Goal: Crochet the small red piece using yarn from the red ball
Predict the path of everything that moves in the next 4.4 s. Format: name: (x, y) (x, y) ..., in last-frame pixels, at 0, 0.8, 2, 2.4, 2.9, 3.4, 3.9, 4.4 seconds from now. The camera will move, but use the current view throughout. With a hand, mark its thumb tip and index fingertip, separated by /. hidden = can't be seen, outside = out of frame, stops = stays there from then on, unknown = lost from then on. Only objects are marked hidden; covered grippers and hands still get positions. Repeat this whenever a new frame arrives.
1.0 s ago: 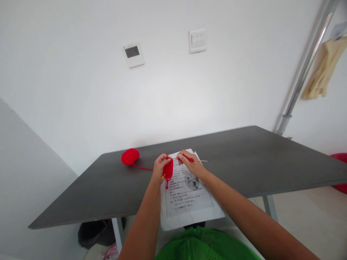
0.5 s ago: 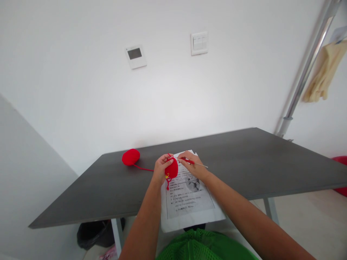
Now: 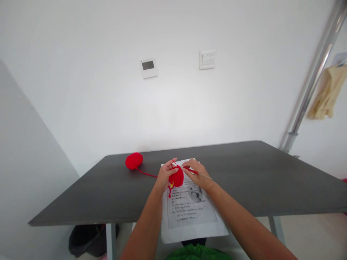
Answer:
small red crochet piece: (176, 177) (177, 169) (206, 159) (208, 159) (191, 167) (182, 182) (182, 188) (181, 177)
red-handled crochet hook: (194, 171) (196, 169) (215, 158) (215, 158) (205, 158) (196, 162) (192, 166) (197, 162)
left hand: (179, 169)/(178, 159) (180, 169)/(181, 164) (173, 163)/(172, 161) (181, 172)/(181, 173) (171, 167)/(171, 161) (170, 160)/(177, 159) (162, 159)/(169, 153) (171, 160)/(172, 162)
right hand: (184, 169)/(182, 168) (186, 163)/(182, 161) (209, 151)/(207, 151) (209, 151)/(208, 151) (196, 153)/(193, 156) (186, 162)/(184, 166) (182, 167)/(181, 171) (186, 159)/(186, 165)

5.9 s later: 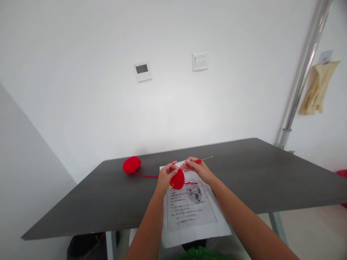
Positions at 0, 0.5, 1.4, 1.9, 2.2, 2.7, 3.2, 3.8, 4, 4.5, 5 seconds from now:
small red crochet piece: (177, 180) (177, 181) (177, 181) (177, 177) (176, 175) (174, 177) stops
red-handled crochet hook: (197, 162) (198, 162) (189, 171) (191, 173) (192, 172) (190, 176) (188, 179) (186, 180) (186, 179) (189, 172) (194, 164)
right hand: (188, 160)/(185, 166) (188, 162)/(186, 168) (182, 169)/(182, 175) (181, 172)/(179, 171) (182, 170)/(178, 168) (180, 173)/(176, 170) (179, 174)/(174, 172) (177, 174)/(173, 172) (177, 173)/(175, 172) (181, 169)/(179, 171) (184, 164)/(182, 167)

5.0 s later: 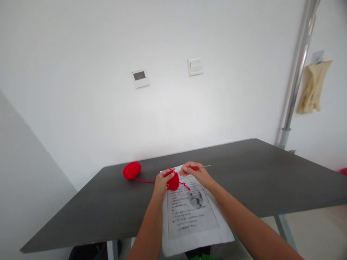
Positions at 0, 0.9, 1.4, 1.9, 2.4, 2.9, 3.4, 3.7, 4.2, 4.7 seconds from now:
small red crochet piece: (172, 181) (177, 182) (176, 182) (178, 178) (174, 186) (174, 186) (170, 184) (169, 185) (170, 188) (173, 187)
red-handled crochet hook: (194, 168) (191, 174) (189, 176) (191, 175) (191, 172) (191, 173) (193, 171) (194, 171) (196, 169) (195, 168)
left hand: (175, 173)/(175, 170) (177, 174)/(177, 170) (174, 171)/(176, 172) (171, 167)/(177, 173) (174, 169)/(179, 172) (178, 175)/(179, 170) (175, 174)/(176, 170) (174, 176)/(176, 172) (176, 179)/(177, 175) (177, 178)/(178, 175)

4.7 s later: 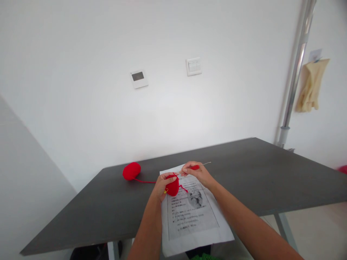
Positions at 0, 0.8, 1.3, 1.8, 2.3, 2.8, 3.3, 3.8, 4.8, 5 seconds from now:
small red crochet piece: (172, 186) (172, 183) (175, 184) (175, 186) (176, 186) (178, 184) (174, 179) (175, 180) (175, 183) (174, 183)
red-handled crochet hook: (195, 168) (192, 170) (193, 169) (195, 168) (193, 170) (191, 174) (190, 177) (189, 179) (193, 170) (196, 167)
left hand: (177, 178)/(177, 174) (177, 175)/(177, 169) (176, 174)/(176, 171) (178, 176)/(178, 172) (177, 176)/(177, 172) (177, 175)/(176, 169) (170, 167)/(175, 173) (173, 169)/(176, 169) (177, 175)/(176, 171) (177, 176)/(176, 172)
right hand: (184, 170)/(183, 171) (181, 171)/(180, 173) (182, 171)/(181, 172) (184, 172)/(182, 173) (183, 173)/(182, 174) (181, 175)/(179, 176) (181, 176)/(176, 175) (181, 176)/(178, 176) (184, 171)/(183, 173) (185, 170)/(185, 172)

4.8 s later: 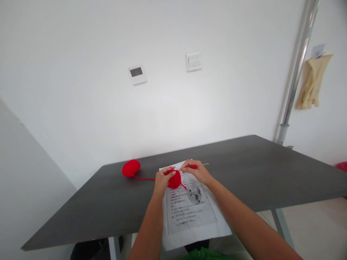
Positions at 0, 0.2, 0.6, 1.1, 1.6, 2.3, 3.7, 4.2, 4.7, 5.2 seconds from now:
small red crochet piece: (174, 180) (173, 180) (174, 181) (174, 182) (175, 182) (174, 178) (172, 182) (170, 181) (169, 182) (167, 183)

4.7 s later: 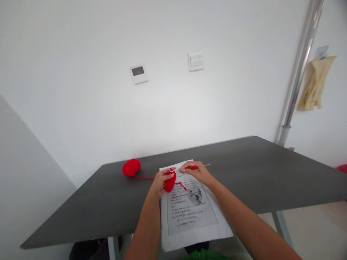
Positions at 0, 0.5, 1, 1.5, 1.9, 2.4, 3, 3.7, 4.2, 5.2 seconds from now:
small red crochet piece: (170, 182) (168, 183) (171, 183) (174, 183) (174, 182) (174, 183) (176, 183) (177, 183) (177, 181) (177, 178)
red-handled crochet hook: (192, 168) (194, 166) (194, 166) (191, 170) (192, 168) (194, 167) (193, 168) (189, 173) stops

